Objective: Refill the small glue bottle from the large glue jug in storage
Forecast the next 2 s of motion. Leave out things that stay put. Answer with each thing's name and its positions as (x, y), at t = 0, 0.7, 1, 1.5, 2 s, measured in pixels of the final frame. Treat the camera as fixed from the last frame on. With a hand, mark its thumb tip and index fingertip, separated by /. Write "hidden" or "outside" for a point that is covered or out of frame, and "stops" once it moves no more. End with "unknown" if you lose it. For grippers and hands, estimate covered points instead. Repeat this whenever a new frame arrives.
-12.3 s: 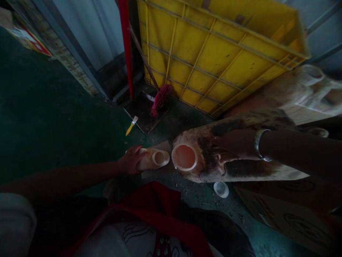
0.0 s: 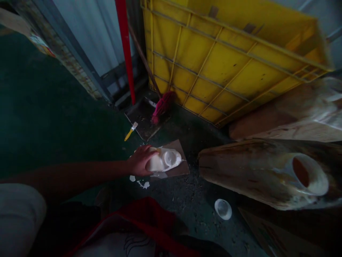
small white glue bottle: (163, 160) (179, 155) (175, 154) (171, 147) (174, 144)
small brown cardboard piece: (172, 162) (187, 161) (184, 159) (183, 153) (184, 150)
left hand: (153, 171)/(158, 153) (168, 169)/(170, 146) (166, 170)/(167, 144) (164, 167)/(164, 134) (167, 161)/(166, 131)

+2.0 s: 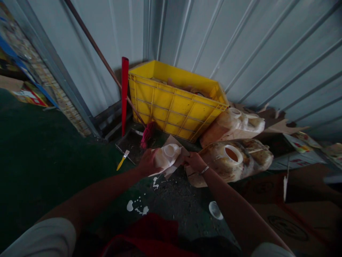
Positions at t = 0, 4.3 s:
small white glue bottle: (166, 156) (171, 177)
white round jug cap: (215, 210) (247, 212)
small brown cardboard piece: (173, 160) (174, 181)
left hand: (164, 169)/(159, 149) (167, 181)/(168, 166)
right hand: (184, 159)/(183, 161) (261, 215)/(260, 219)

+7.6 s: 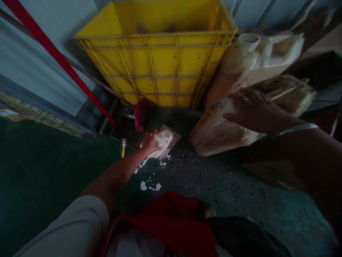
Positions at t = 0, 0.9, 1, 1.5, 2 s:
small white glue bottle: (161, 141) (160, 138) (161, 139) (164, 139) (169, 134)
left hand: (161, 148)/(156, 129) (161, 144)/(155, 127) (160, 144)/(155, 126) (163, 146)/(159, 128) (167, 141)/(167, 125)
right hand: (223, 116)/(227, 94) (221, 110)/(233, 92) (222, 116)/(224, 97) (226, 113)/(227, 97) (229, 107)/(231, 94)

